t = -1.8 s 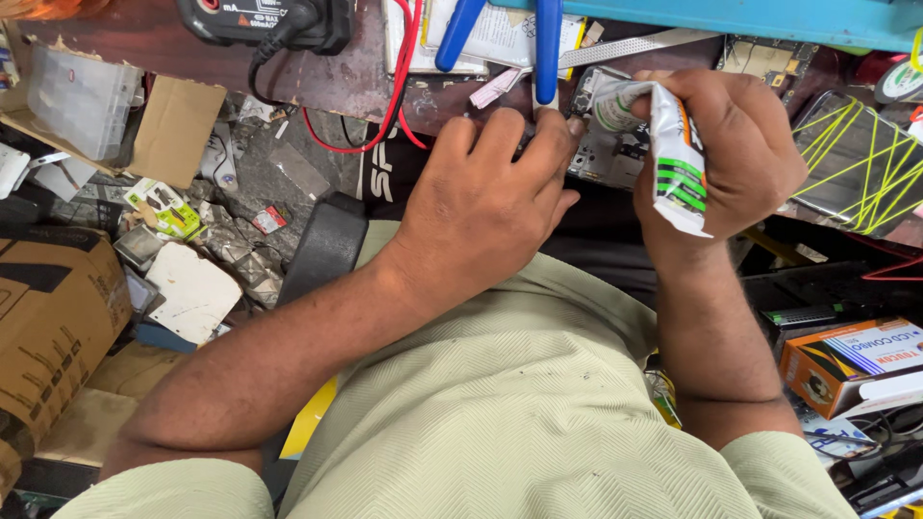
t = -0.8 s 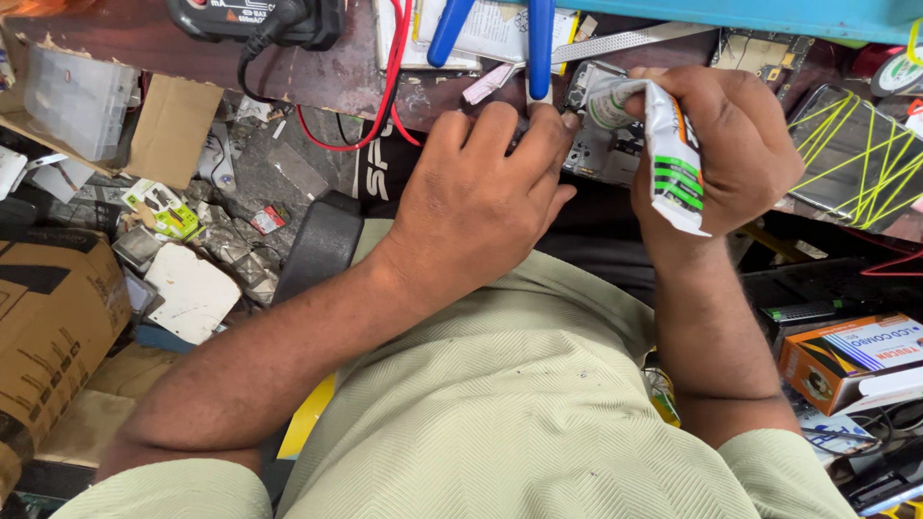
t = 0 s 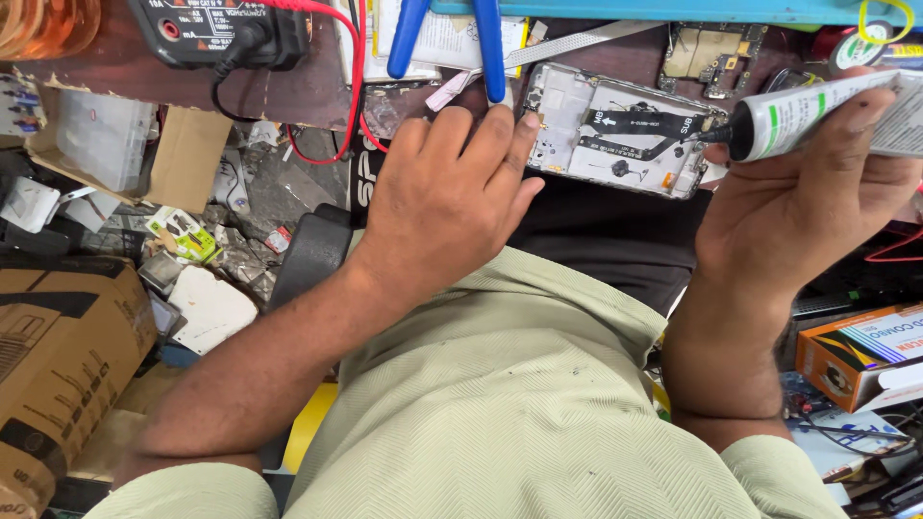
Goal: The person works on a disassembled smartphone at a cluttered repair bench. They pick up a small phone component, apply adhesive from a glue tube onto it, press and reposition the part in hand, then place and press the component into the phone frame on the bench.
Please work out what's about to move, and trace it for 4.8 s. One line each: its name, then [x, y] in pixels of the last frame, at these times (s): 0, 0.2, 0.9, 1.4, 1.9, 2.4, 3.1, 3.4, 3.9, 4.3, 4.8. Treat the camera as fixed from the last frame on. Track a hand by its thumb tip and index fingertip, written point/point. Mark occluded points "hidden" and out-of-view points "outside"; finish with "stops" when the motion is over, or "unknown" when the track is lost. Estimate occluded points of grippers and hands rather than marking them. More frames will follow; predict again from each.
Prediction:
white glue tube with green stripes: [822, 115] [823, 122] [834, 169] [881, 169] [846, 75] [575, 184] [429, 199] [428, 209] [416, 179] [451, 200] [476, 215]
orange glue cap: hidden hidden hidden hidden hidden hidden hidden hidden [617, 143] [645, 169] [714, 226]
left hand: [532, 189]/[533, 114] [533, 190]/[534, 116] [577, 224]/[565, 154] [486, 338]/[486, 245] [406, 234]/[444, 200] [478, 277]/[481, 226] [443, 208]/[432, 172] [447, 209]/[435, 186] [436, 177]/[453, 155] [463, 187]/[482, 156] [477, 198]/[510, 183]
right hand: [854, 117]/[809, 114] [863, 123]/[813, 122] [866, 167]/[836, 150] [895, 174]/[886, 142] [809, 107]/[891, 14] [580, 198]/[629, 94] [762, 106]/[785, 104] [635, 62]/[661, 59] [639, 182]/[654, 136] [649, 212]/[632, 155] [671, 250]/[695, 215]

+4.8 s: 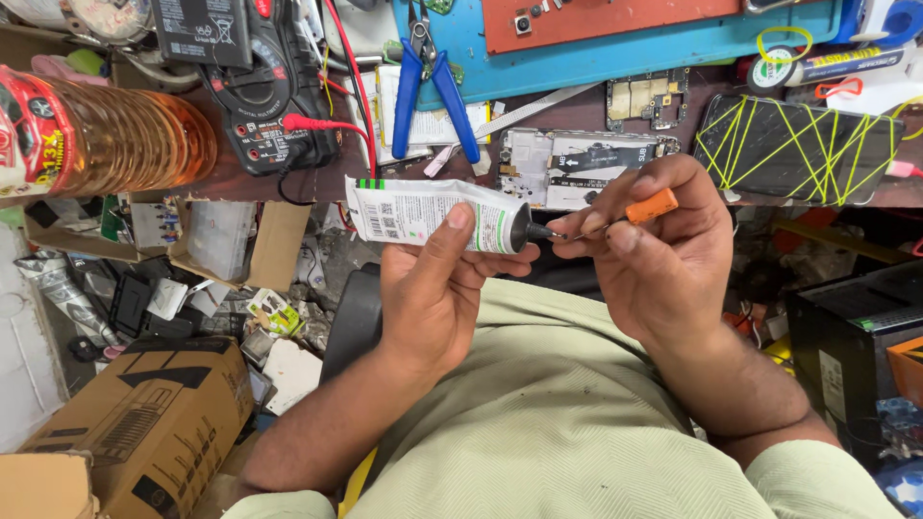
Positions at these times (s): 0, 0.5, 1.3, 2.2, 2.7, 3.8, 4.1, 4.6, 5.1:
white glue tube with green stripes: [437, 215] [438, 216] [529, 286] [877, 109] [872, 103] [863, 122] stops
orange glue cap: [650, 206] [639, 207] [638, 153] [874, 5] hidden hidden hidden hidden hidden
square phone camera module: [522, 24] [522, 24] [522, 24] [522, 20] [520, 56] [509, 185] stops
left hand: [456, 213]/[485, 201] [459, 215]/[487, 202] [545, 252]/[532, 226] [528, 54]/outside [515, 83]/[505, 66] [510, 207]/[499, 193] [507, 202]/[498, 190] stops
right hand: [619, 232]/[636, 201] [610, 227]/[633, 203] [581, 252]/[540, 201] [824, 146]/[909, 101] [861, 137]/[874, 122] [524, 216]/[527, 185] [518, 207]/[522, 178] [514, 210]/[520, 188] [514, 210]/[525, 190]

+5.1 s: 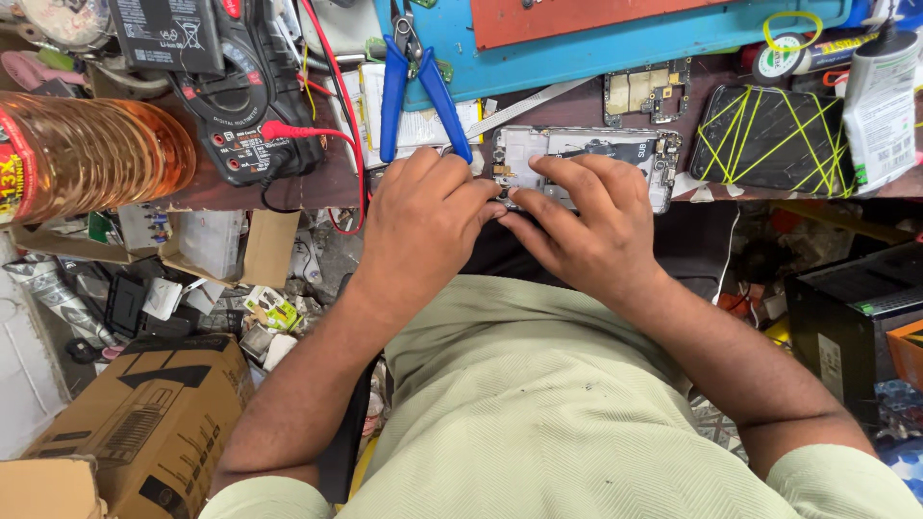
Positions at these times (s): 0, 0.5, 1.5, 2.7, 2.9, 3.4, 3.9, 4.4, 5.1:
black phone camera cover bracket: hidden hidden hidden outside outside outside [537, 235] [516, 240] [484, 212]
left hand: [498, 213]/[493, 191] [497, 207]/[493, 202] [478, 268]/[511, 253] [435, 223]/[415, 267] [434, 219]/[410, 265] [451, 221]/[421, 258] [522, 288]/[485, 207] [501, 268]/[483, 224] [472, 226]/[464, 194]
right hand: [510, 216]/[521, 195] [516, 209]/[523, 200] [525, 266]/[543, 212] outside outside outside [584, 255]/[570, 194] [561, 259]/[554, 214] [557, 174]/[553, 145]

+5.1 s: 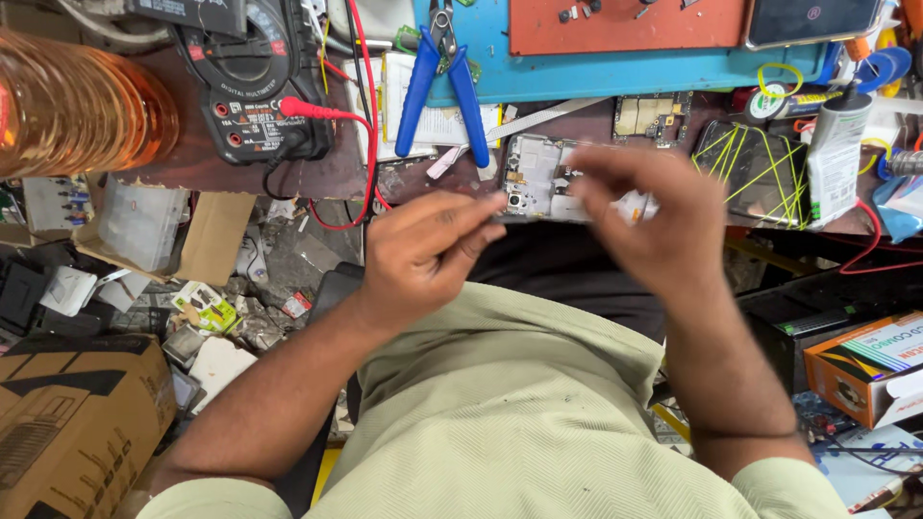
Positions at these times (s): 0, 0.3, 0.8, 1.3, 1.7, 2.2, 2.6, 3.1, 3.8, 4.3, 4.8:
black phone camera cover bracket: [512, 215] [500, 201] [503, 199] [516, 207] [516, 210] [520, 219] [522, 228] [527, 246] [536, 240] [520, 222] [522, 221]
tiny black camera module: [567, 14] [570, 16] [589, 131] [605, 228] [543, 237] [524, 238] hidden hidden hidden hidden hidden
left hand: [497, 229]/[497, 196] [482, 211]/[476, 164] [477, 213]/[483, 177] [492, 240]/[506, 225] [510, 241]/[505, 228] [498, 251]/[493, 248] [500, 261]/[489, 266] [506, 273]/[496, 279] [540, 259]/[514, 258] [523, 243]/[503, 243] [521, 243]/[499, 245]
right hand: [580, 185]/[582, 157] [594, 38]/[585, 13] [610, 85]/[610, 73] [610, 232]/[618, 222] [560, 242]/[568, 221] [539, 243]/[564, 233] [536, 243]/[553, 236] [538, 254]/[540, 210] [595, 235]/[610, 188] [623, 59]/[629, 83] [636, 58]/[635, 73]

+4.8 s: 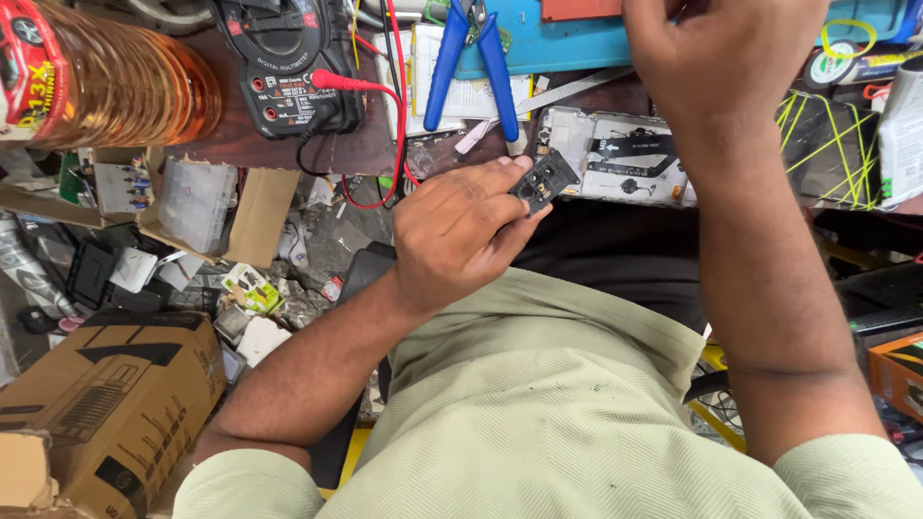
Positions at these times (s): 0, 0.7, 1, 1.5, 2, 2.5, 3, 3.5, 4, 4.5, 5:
black phone camera cover bracket: [544, 180] [535, 169] [546, 182] [550, 184] [551, 186] [557, 202] [560, 213] [557, 208] [548, 189] [535, 182] [535, 183]
tiny camera module with gold connector: hidden hidden [651, 194] [611, 201] [601, 195] [576, 203] [580, 206] [594, 203] [629, 231] [619, 238] [611, 244]
left hand: [543, 206]/[517, 205] [537, 197]/[507, 201] [546, 208]/[516, 213] [544, 212]/[515, 214] [546, 215]/[513, 218] [528, 231]/[528, 226] [530, 240]/[521, 243] [533, 236]/[527, 232] [536, 221]/[518, 220] [528, 209]/[508, 209] [530, 211]/[509, 210]
right hand: [674, 0]/[673, 17] [700, 178]/[708, 155] [655, 203]/[665, 189] [620, 207]/[625, 197] [609, 204]/[620, 190] [586, 211]/[591, 191] [590, 217]/[596, 202] [610, 216]/[614, 198] [667, 201]/[663, 235] [637, 217]/[611, 173] [633, 239]/[636, 167]

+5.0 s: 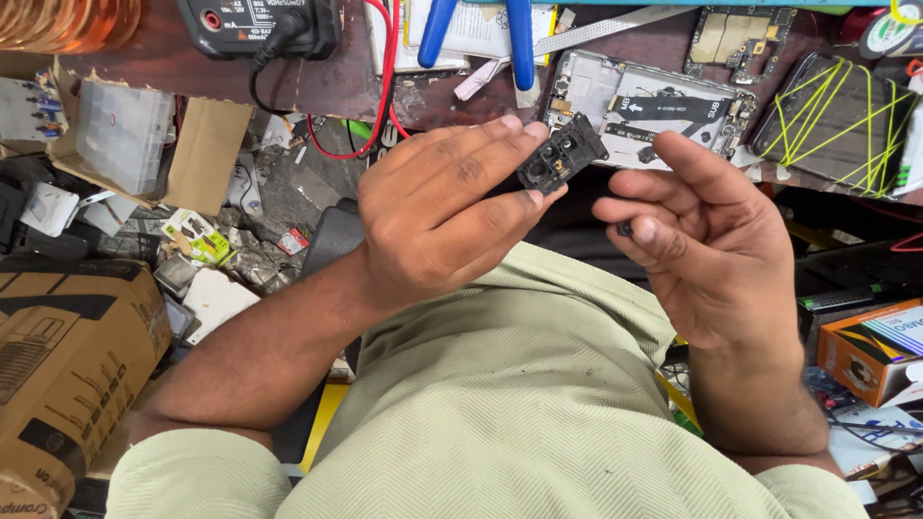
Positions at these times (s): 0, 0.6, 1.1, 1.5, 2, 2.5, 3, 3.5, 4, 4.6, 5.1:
black phone camera cover bracket: [561, 156] [569, 165] [570, 222] [565, 227] [566, 223] [568, 221] [580, 221] [577, 187] [566, 163] [564, 151] [556, 158]
tiny camera module with gold connector: [625, 228] [639, 224] [586, 217] hidden hidden hidden hidden [572, 187] [562, 163] [559, 152] [559, 155]
left hand: [548, 188]/[528, 188] [552, 201]/[533, 200] [555, 250]/[538, 238] [544, 254]/[531, 252] [547, 259]/[552, 222] [548, 247]/[526, 244] [554, 246]/[537, 235] [553, 228]/[527, 215] [545, 200]/[512, 196] [543, 189]/[512, 183] [544, 192]/[520, 183]
right hand: [651, 224]/[663, 142] [655, 240]/[670, 208] [622, 208]/[597, 141] [628, 234]/[534, 158] [608, 257]/[478, 228] [604, 214]/[537, 143] [598, 219]/[634, 55] [705, 8]/[730, 18] outside [627, 178]/[642, 158] [598, 167]/[592, 136]

